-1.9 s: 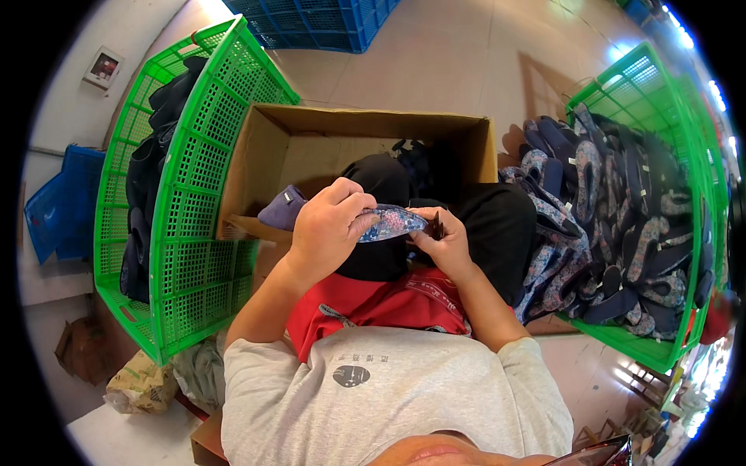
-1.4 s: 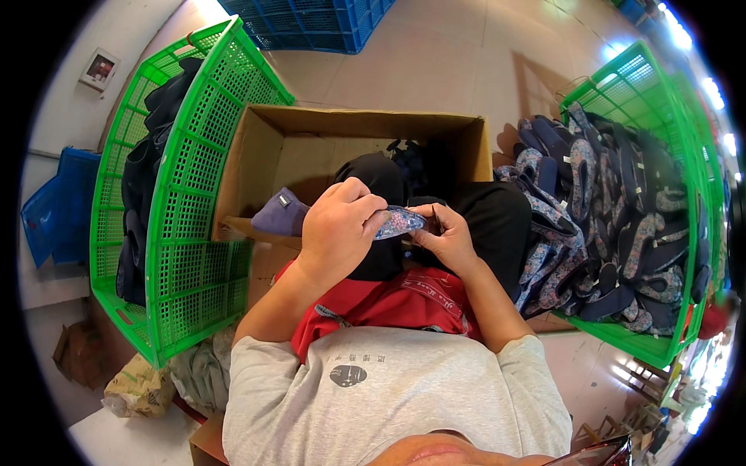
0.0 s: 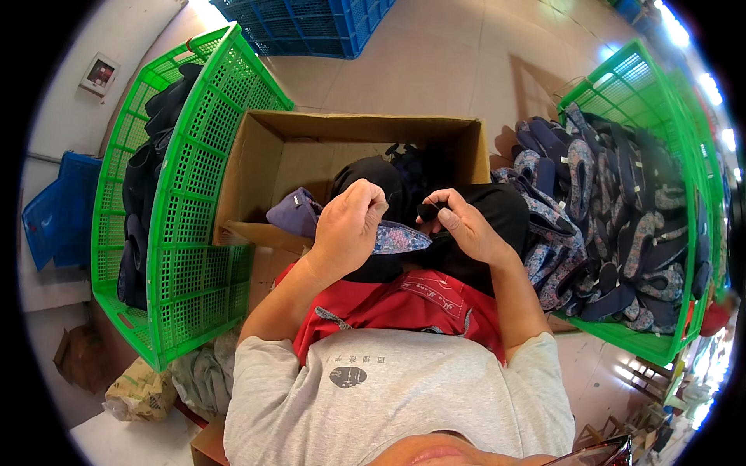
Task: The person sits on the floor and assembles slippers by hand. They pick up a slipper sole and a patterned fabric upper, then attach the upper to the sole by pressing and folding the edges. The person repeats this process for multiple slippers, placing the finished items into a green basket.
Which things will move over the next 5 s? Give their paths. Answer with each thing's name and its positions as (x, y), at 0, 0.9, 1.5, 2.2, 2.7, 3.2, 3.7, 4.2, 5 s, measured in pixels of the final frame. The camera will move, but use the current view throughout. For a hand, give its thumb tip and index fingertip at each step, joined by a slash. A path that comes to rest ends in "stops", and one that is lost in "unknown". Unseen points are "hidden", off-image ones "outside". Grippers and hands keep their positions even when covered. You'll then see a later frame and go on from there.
navy slipper with floral lining: (379, 235) (384, 238) (372, 226) (386, 217) (376, 223) (355, 239) (453, 193) (457, 222) (381, 235)
black thread snips: (429, 211) (410, 219) (441, 226) (445, 214) (444, 214) (446, 221) (549, 222) (523, 243) hidden
left hand: (384, 207)/(377, 205) (392, 203)/(386, 201) (412, 152)/(417, 140) (369, 228)/(367, 192) (371, 227)/(357, 205) (360, 264)/(376, 231) (464, 247)/(474, 215) (454, 232)/(454, 224) (353, 231)/(344, 234)
right hand: (435, 221)/(425, 205) (409, 231)/(405, 219) (413, 239)/(410, 220) (434, 210)/(424, 207) (434, 212)/(423, 208) (451, 218)/(415, 213) (523, 226)/(528, 204) (486, 249)/(499, 226) (376, 264)/(374, 243)

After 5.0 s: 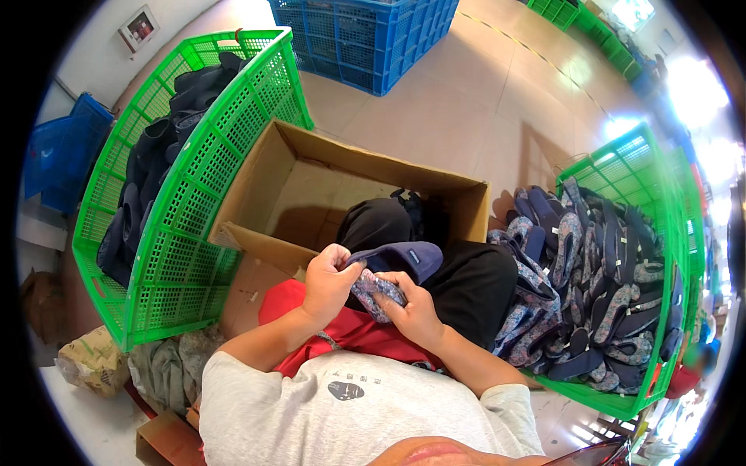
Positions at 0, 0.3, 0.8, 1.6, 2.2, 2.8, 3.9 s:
navy slipper with floral lining: (387, 273) (392, 266) (387, 252) (388, 248) (380, 242) (386, 238) (388, 255)
black thread snips: hidden hidden (411, 232) (413, 238) (412, 248) (403, 253) (422, 247)
left hand: (361, 263)/(352, 264) (372, 256)/(364, 258) (364, 250)/(356, 238) (367, 267)/(357, 260) (343, 233)/(347, 230) (357, 232)/(357, 224) (376, 256)/(389, 239)
right hand: (379, 297)/(380, 279) (380, 282)/(385, 268) (384, 239)/(388, 235) (392, 235)/(399, 232) (391, 245)/(394, 240) (378, 250)/(382, 244) (398, 251)/(411, 244)

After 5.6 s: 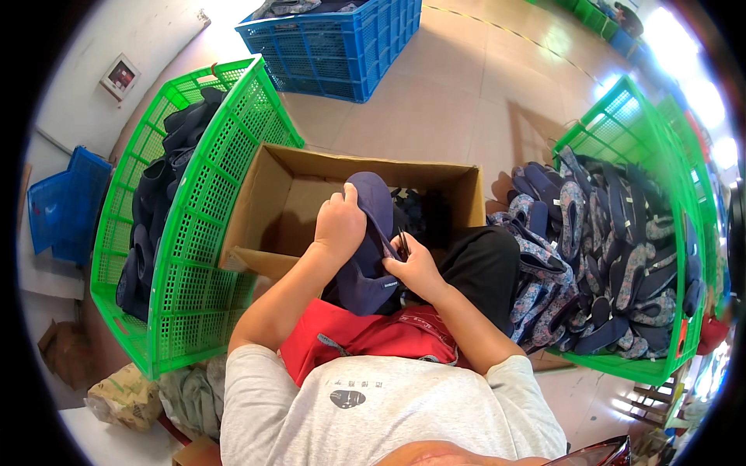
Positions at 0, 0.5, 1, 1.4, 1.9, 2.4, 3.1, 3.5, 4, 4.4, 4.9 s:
navy slipper with floral lining: (368, 245) (375, 262) (384, 251) (379, 247) (398, 241) (379, 226) (393, 237) (410, 250) (302, 242) (83, 267) hidden
black thread snips: (402, 246) (427, 250) (448, 246) (453, 253) (479, 238) (475, 233) (483, 229) (509, 228) (507, 234) (503, 234) (502, 239)
left hand: (353, 215)/(350, 208) (325, 221)/(324, 188) (363, 200)/(348, 173) (344, 193)/(331, 182) (355, 209)/(346, 196) (298, 208)/(302, 201) (326, 230)/(342, 225) (361, 258)/(365, 252) (256, 263)/(270, 257) (170, 257)/(174, 243) (345, 257)/(348, 249)
right hand: (386, 262)/(394, 255) (407, 268)/(413, 262) (433, 253)/(435, 243) (434, 259)/(434, 254) (457, 234)/(457, 240) (464, 226)/(452, 230) (470, 223)/(458, 215) (500, 221)/(488, 212) (500, 222)/(494, 218) (497, 222)/(492, 217) (507, 231)/(503, 225)

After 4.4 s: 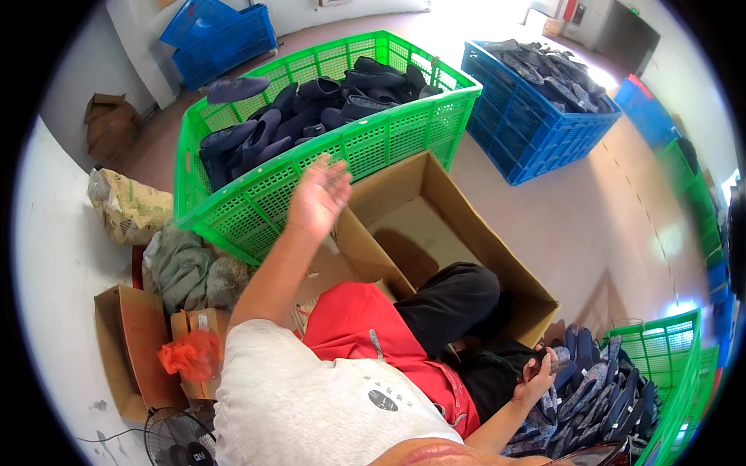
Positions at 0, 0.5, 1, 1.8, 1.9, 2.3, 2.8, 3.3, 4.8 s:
navy slipper with floral lining: hidden hidden hidden hidden hidden (459, 428) (475, 422) (586, 372) (444, 334)
black thread snips: (548, 366) (545, 368) (545, 422) (502, 455) (497, 462) (462, 450) (503, 440) (568, 415) (503, 341)
left hand: (321, 166)/(330, 159) (445, 293)/(451, 289) (471, 307)/(471, 302) (519, 312)/(525, 313) (464, 351)/(469, 350) (489, 236)/(504, 228) (459, 294)/(474, 284) (480, 309)/(490, 300) (466, 328)/(480, 316)
right hand: (551, 354)/(551, 348) (552, 365)/(552, 359) (552, 412)/(552, 407) (507, 452)/(509, 450) (500, 453)/(501, 451) (462, 444)/(462, 447) (463, 432)/(464, 439) (561, 394)/(573, 399) (487, 332)/(491, 329)

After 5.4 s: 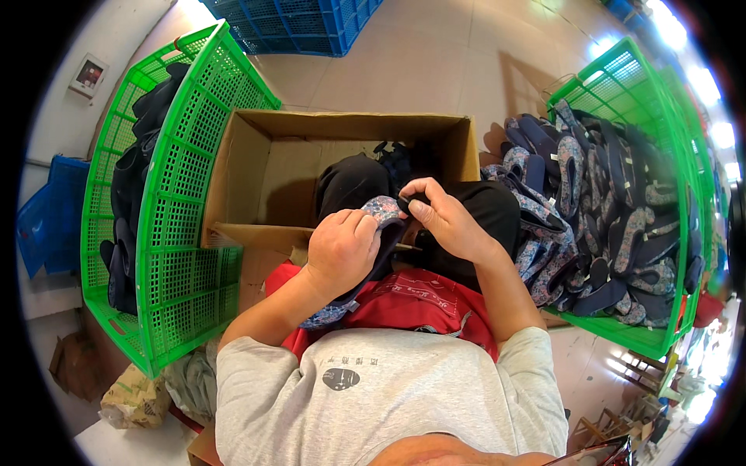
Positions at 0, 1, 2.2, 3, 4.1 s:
navy slipper with floral lining: (367, 263) (377, 269) (364, 266) (352, 260) (352, 262)
black thread snips: (407, 205) (415, 221) (448, 224) (447, 223) (408, 222)
left hand: (374, 234)/(372, 228) (392, 226)/(388, 226) (403, 225)/(409, 208) (404, 213)/(393, 213) (411, 205)/(405, 208)
right hand: (412, 204)/(408, 195) (418, 226)/(415, 224) (429, 226)/(430, 215) (453, 217)/(444, 211) (416, 222)/(411, 228)

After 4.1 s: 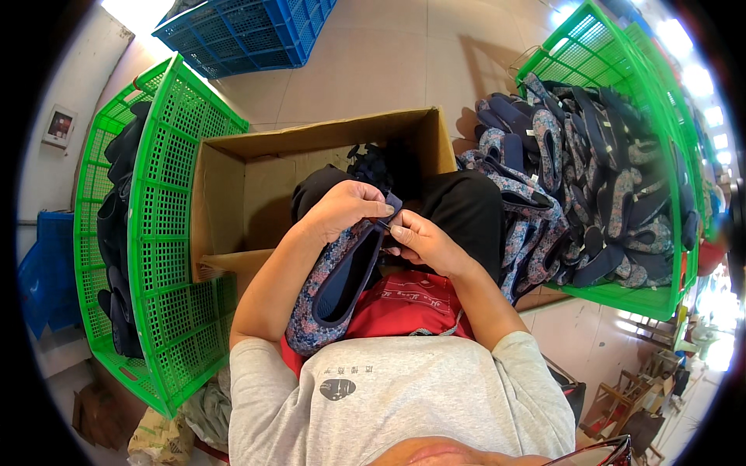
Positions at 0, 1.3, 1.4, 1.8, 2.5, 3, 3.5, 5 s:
navy slipper with floral lining: (338, 277) (339, 277) (339, 277) (338, 281) (347, 284) (362, 256) (370, 246) (346, 247)
black thread snips: (387, 228) (391, 226) (391, 226) (401, 228) (395, 234) (399, 199) (398, 180) (406, 218)
left hand: (387, 210)/(382, 214) (389, 211)/(383, 216) (390, 210)/(384, 216) (378, 190)/(382, 188) (353, 260)/(350, 210) (355, 231)/(341, 205) (349, 207)/(344, 165) (341, 241)/(337, 208)
right hand: (395, 227)/(391, 234) (392, 226)/(391, 232) (393, 224)/(391, 231) (407, 225)/(402, 234) (375, 255)/(383, 218) (379, 218)/(384, 179) (383, 195)/(381, 162) (384, 227)/(380, 218)

